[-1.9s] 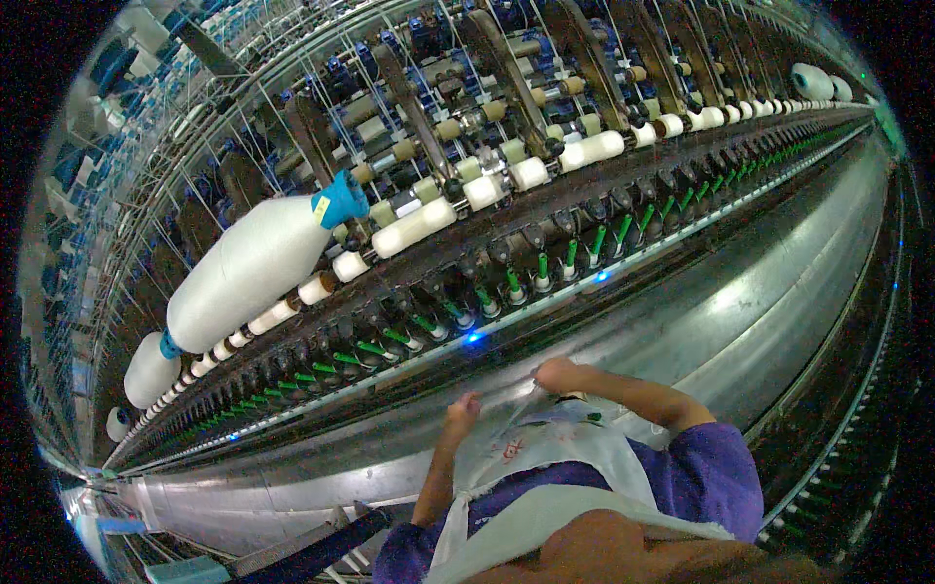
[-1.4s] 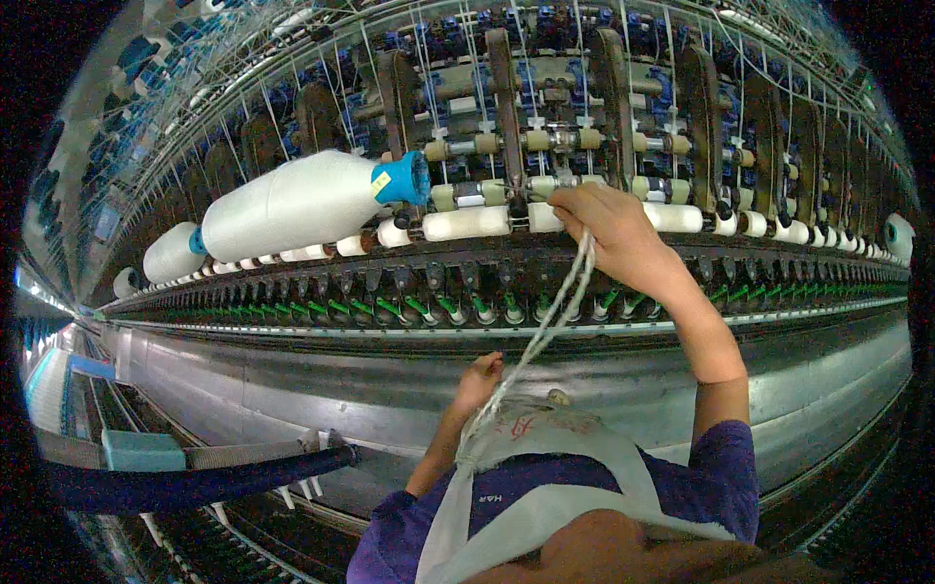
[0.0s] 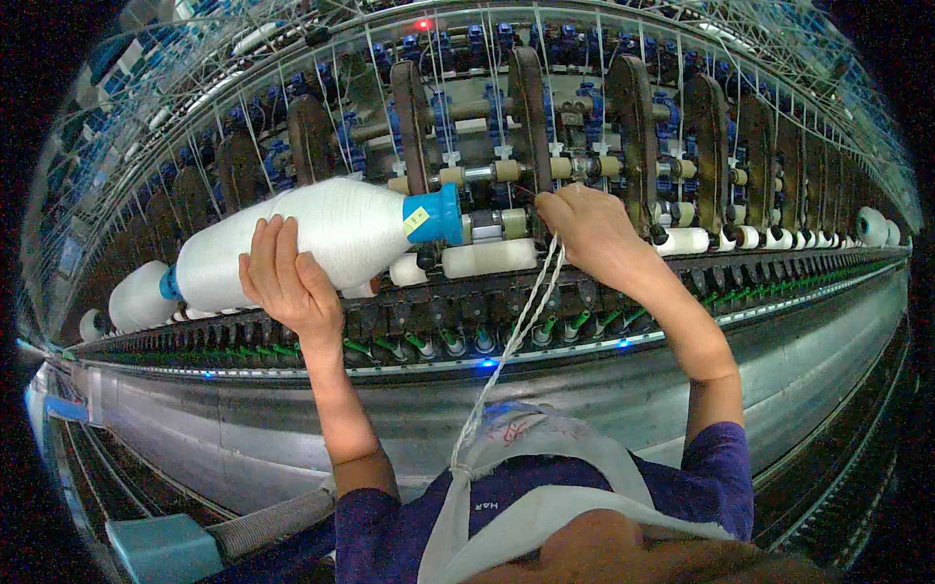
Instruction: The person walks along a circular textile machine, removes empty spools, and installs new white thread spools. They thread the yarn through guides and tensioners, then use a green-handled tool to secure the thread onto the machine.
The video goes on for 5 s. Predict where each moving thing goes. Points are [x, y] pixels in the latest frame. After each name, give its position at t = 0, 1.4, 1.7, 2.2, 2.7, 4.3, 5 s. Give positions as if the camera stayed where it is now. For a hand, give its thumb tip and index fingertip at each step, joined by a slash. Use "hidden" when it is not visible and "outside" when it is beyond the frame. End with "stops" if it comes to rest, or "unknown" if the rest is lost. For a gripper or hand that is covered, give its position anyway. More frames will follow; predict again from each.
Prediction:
green bobbin with white yarn: hidden hidden hidden hidden hidden [477, 329] [459, 389]
white twisted cord loop: [519, 330] [510, 318] [511, 318] [521, 325] [492, 313] [512, 328] [512, 351]
left hand: [300, 251]/[292, 220] [298, 256]/[290, 219] [297, 255]/[290, 220] [290, 255]/[286, 220] [291, 257]/[284, 221] [487, 319]/[475, 309] [400, 353]/[422, 347]
right hand: [556, 221]/[543, 201] [552, 208]/[545, 201] [554, 209]/[544, 202] [543, 213]/[544, 203] [499, 200]/[501, 190] [494, 204]/[488, 193] [501, 214]/[498, 207]

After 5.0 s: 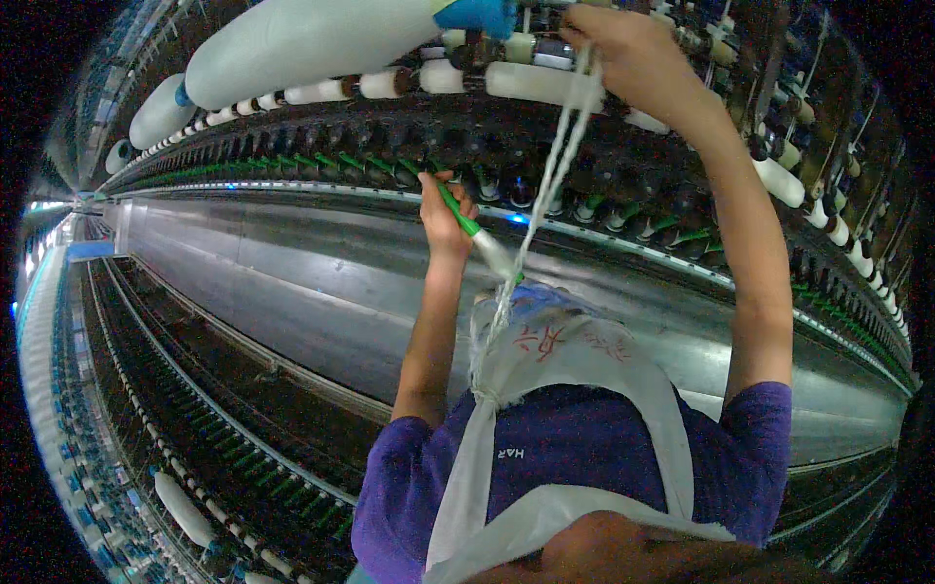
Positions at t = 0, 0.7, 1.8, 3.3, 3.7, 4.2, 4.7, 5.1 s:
green bobbin with white yarn: [475, 234] [414, 232] [430, 234] [472, 280] [465, 258] [472, 244] [474, 246] [481, 256]
left hand: [420, 177]/[448, 176] [373, 172]/[401, 174] [398, 178]/[425, 177] [478, 233]/[495, 238] [463, 212]/[484, 214] [469, 205]/[484, 206] [493, 214]/[490, 208] [498, 221]/[499, 224]
right hand: [577, 41]/[576, 34] [521, 225]/[530, 209] [519, 285]/[531, 285] [501, 227]/[501, 228] [532, 254]/[526, 268] [470, 259]/[482, 260] [495, 250]/[496, 252] [483, 292]/[475, 280]

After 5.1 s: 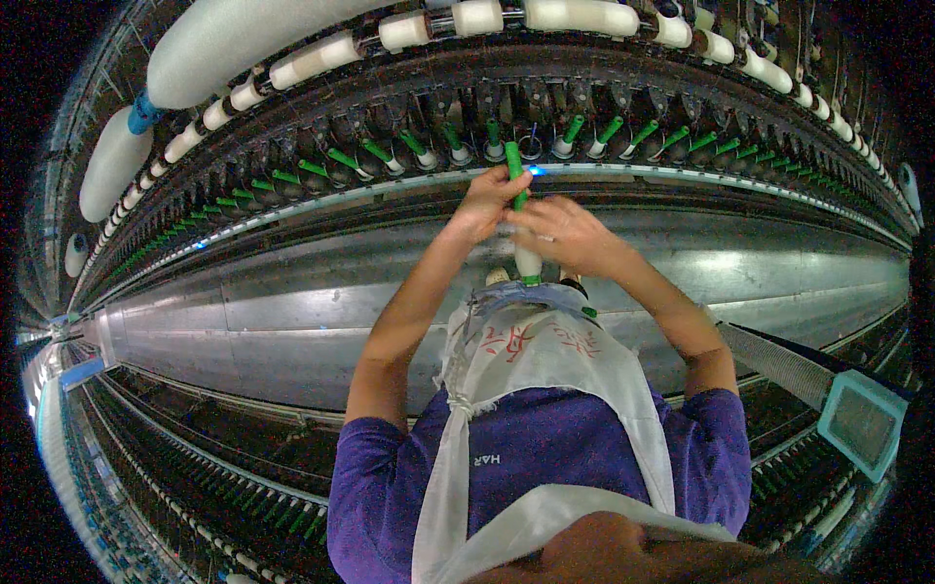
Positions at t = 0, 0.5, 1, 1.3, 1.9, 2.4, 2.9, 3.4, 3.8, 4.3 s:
green bobbin with white yarn: [522, 212] [548, 229] [520, 235] [493, 240] [437, 241] [452, 223] [547, 232] [624, 290] [637, 313] [581, 320]
left hand: [527, 172]/[525, 177] [530, 263]/[523, 215] [505, 245]/[529, 202] [508, 246]/[527, 210] [460, 251]/[456, 219] [443, 195]/[466, 198] [540, 190]/[569, 203] [573, 309]/[567, 293] [587, 329]/[587, 306] [562, 329]/[582, 304]
right hand: [539, 247]/[528, 236] [518, 252]/[520, 240] [533, 252]/[527, 233] [531, 251]/[536, 244] [623, 175]/[613, 175] [586, 326]/[584, 319] [539, 279]/[517, 269] [589, 300]/[597, 288] [611, 329]/[618, 305] [608, 339]/[615, 334]

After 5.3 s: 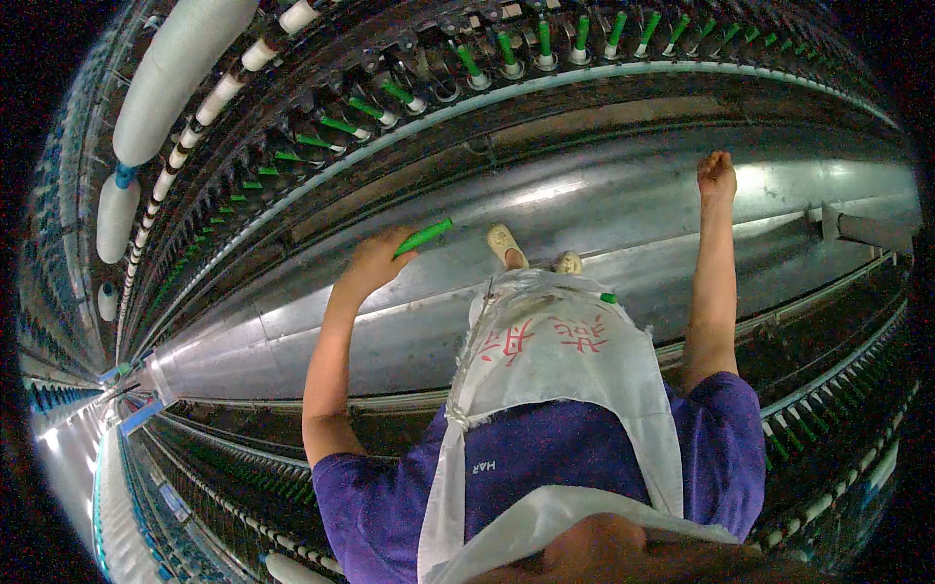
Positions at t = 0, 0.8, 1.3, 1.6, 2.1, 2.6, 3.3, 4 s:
green bobbin with white yarn: [397, 250] [479, 190] [508, 180] [498, 163] [514, 154] [448, 148] [339, 171] [303, 187]
left hand: [416, 252]/[413, 225] [450, 157]/[492, 143] [493, 150]/[507, 143] [490, 135]/[489, 127] [503, 126]/[495, 124] [422, 130]/[421, 132] [302, 157]/[312, 158] [264, 176]/[276, 176]
right hand: [725, 150]/[720, 151] [557, 218]/[563, 208] [521, 193]/[532, 193] [560, 193]/[564, 207] [623, 193]/[609, 201] [690, 215]/[686, 210] [629, 213]/[625, 213] [647, 217]/[639, 212]

